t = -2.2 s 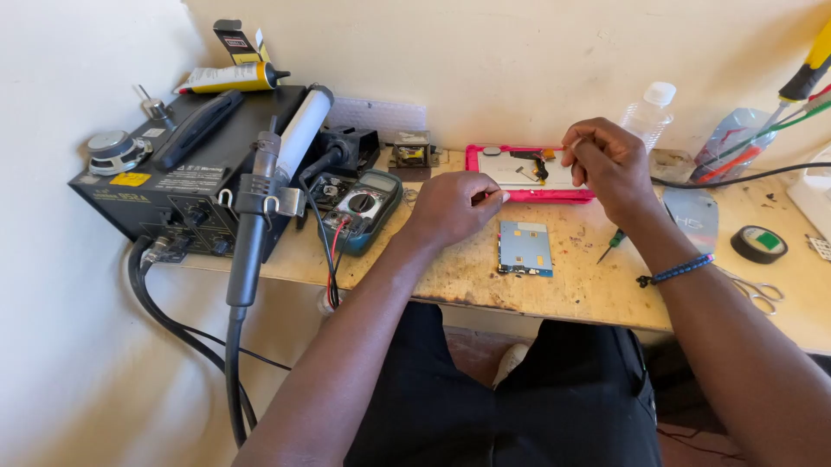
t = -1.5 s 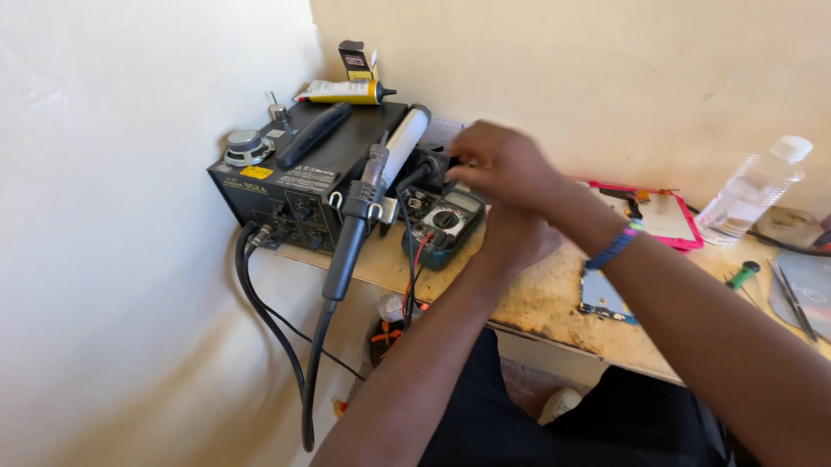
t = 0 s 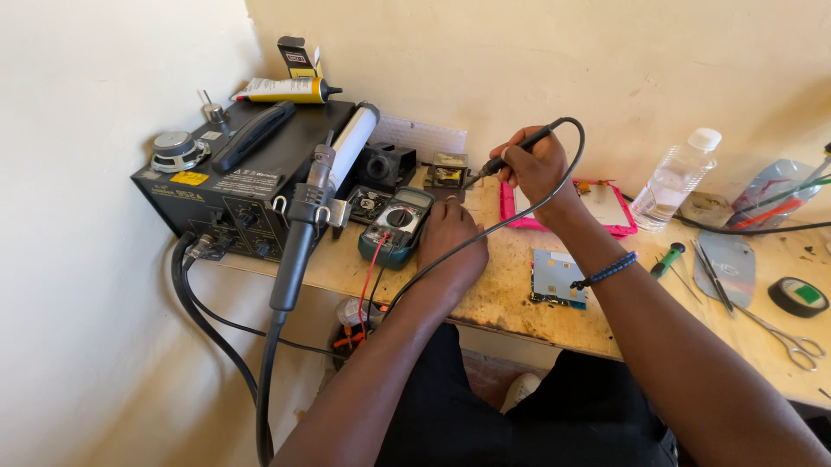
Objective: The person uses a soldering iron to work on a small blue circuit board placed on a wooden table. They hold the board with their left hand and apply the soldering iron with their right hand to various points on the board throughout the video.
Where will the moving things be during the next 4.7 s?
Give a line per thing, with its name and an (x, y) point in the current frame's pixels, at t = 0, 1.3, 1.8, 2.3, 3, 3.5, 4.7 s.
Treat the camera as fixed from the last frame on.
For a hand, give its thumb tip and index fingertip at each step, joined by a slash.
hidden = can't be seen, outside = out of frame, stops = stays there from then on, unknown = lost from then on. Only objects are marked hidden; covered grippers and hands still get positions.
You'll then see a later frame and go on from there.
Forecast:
black corded soldering iron: (504, 160) (601, 153) (614, 185) (634, 204) (632, 208) (625, 207) (628, 213)
small blue circuit board: (558, 279) (558, 279) (558, 279) (558, 279) (541, 282) (538, 273) (537, 269)
left hand: (480, 226)/(461, 213) (454, 231)/(462, 227) (468, 231)/(476, 237) (541, 270)/(545, 266) (535, 296)/(535, 274) (558, 298)/(537, 259) (557, 264)/(562, 266)
right hand: (506, 152)/(506, 149) (613, 157)/(634, 132) (634, 176)/(642, 168) (630, 175)/(639, 184) (626, 173)/(635, 198) (612, 190)/(628, 192) (611, 198)/(631, 207)

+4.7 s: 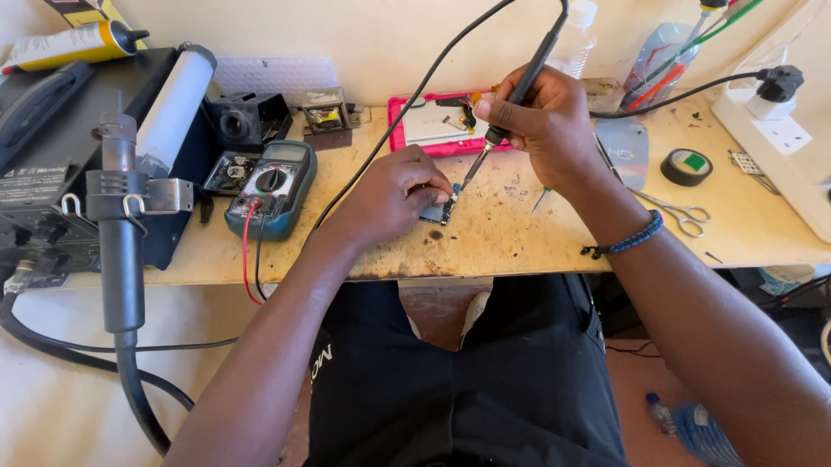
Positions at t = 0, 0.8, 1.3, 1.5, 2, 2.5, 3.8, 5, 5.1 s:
black corded soldering iron: (505, 117) (517, 132) (512, 141) (510, 142) (510, 143) (507, 145) (505, 137) (477, 145) (477, 143)
small blue circuit board: (432, 201) (432, 204) (433, 205) (432, 205) (432, 204) (432, 205) (409, 190) stops
left hand: (444, 191)/(451, 192) (440, 196)/(448, 200) (444, 200)/(450, 203) (444, 201)/(450, 203) (441, 204)/(449, 197) (438, 205)/(446, 200) (363, 159)/(392, 128) (422, 211)/(418, 202) (422, 210)/(418, 202)
right hand: (479, 103)/(503, 109) (481, 121)/(512, 134) (478, 127)/(509, 138) (477, 128)/(503, 144) (481, 134)/(496, 139) (479, 134)/(493, 141) (474, 124)/(498, 136) (448, 129)/(471, 146) (448, 130)/(471, 146)

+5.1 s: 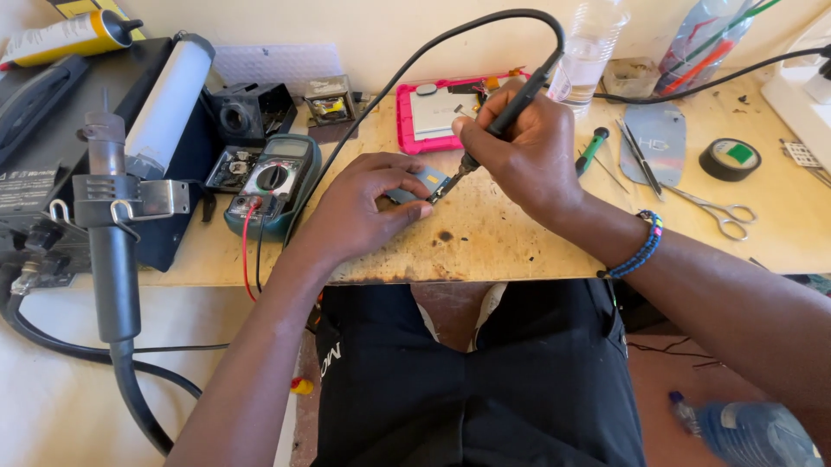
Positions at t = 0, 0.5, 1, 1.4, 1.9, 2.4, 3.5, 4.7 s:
left hand: (430, 207)/(427, 198) (430, 210)/(427, 200) (433, 208)/(422, 204) (427, 199)/(426, 175) (433, 198)/(428, 178) (432, 199)/(424, 195) (421, 208)/(428, 200) (421, 221)/(429, 199)

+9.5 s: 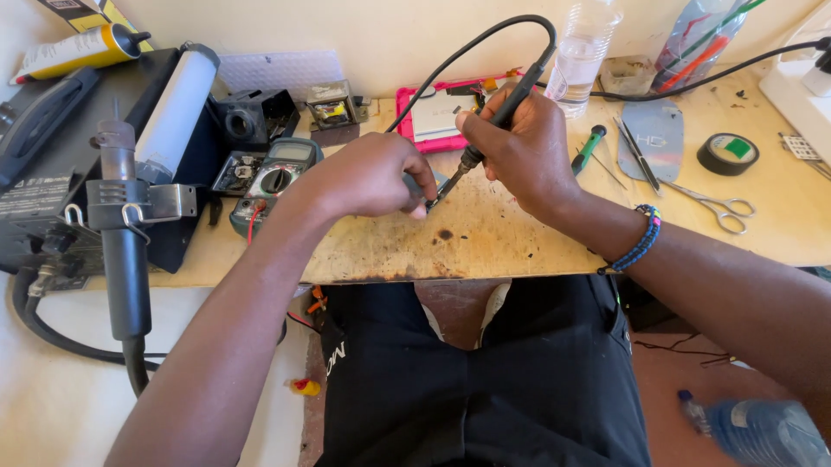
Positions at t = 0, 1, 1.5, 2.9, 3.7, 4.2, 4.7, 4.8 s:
black corded soldering iron: (486, 137) (488, 135) (492, 132) (528, 100) (539, 115) (530, 118) stops
small blue circuit board: (415, 187) (418, 183) (421, 182) (431, 189) (443, 188) stops
left hand: (422, 217)/(433, 203) (432, 204)/(429, 206) (430, 201)/(434, 202) (440, 211)/(432, 176) (464, 199)/(459, 177) (462, 198)/(450, 171) stops
right hand: (461, 112)/(485, 140) (460, 114)/(484, 140) (463, 114)/(489, 143) (497, 75)/(528, 95) (507, 89)/(537, 112) (506, 96)/(519, 111) stops

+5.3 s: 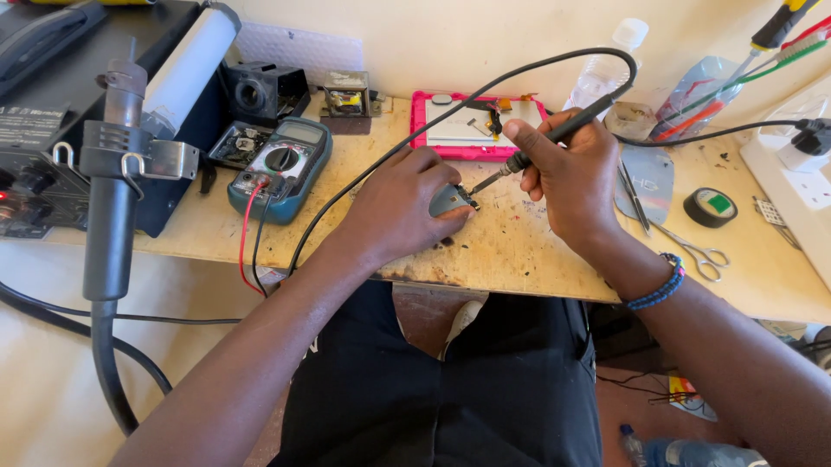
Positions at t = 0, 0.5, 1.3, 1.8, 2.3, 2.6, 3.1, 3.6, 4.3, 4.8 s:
left hand: (468, 212)/(455, 179) (463, 207)/(447, 179) (445, 197)/(454, 174) (445, 197)/(454, 172) (455, 178)/(455, 177) (460, 184)/(456, 183) (470, 185)/(461, 183) stops
right hand: (510, 124)/(534, 140) (514, 142)/(527, 132) (517, 145)/(528, 145) stops

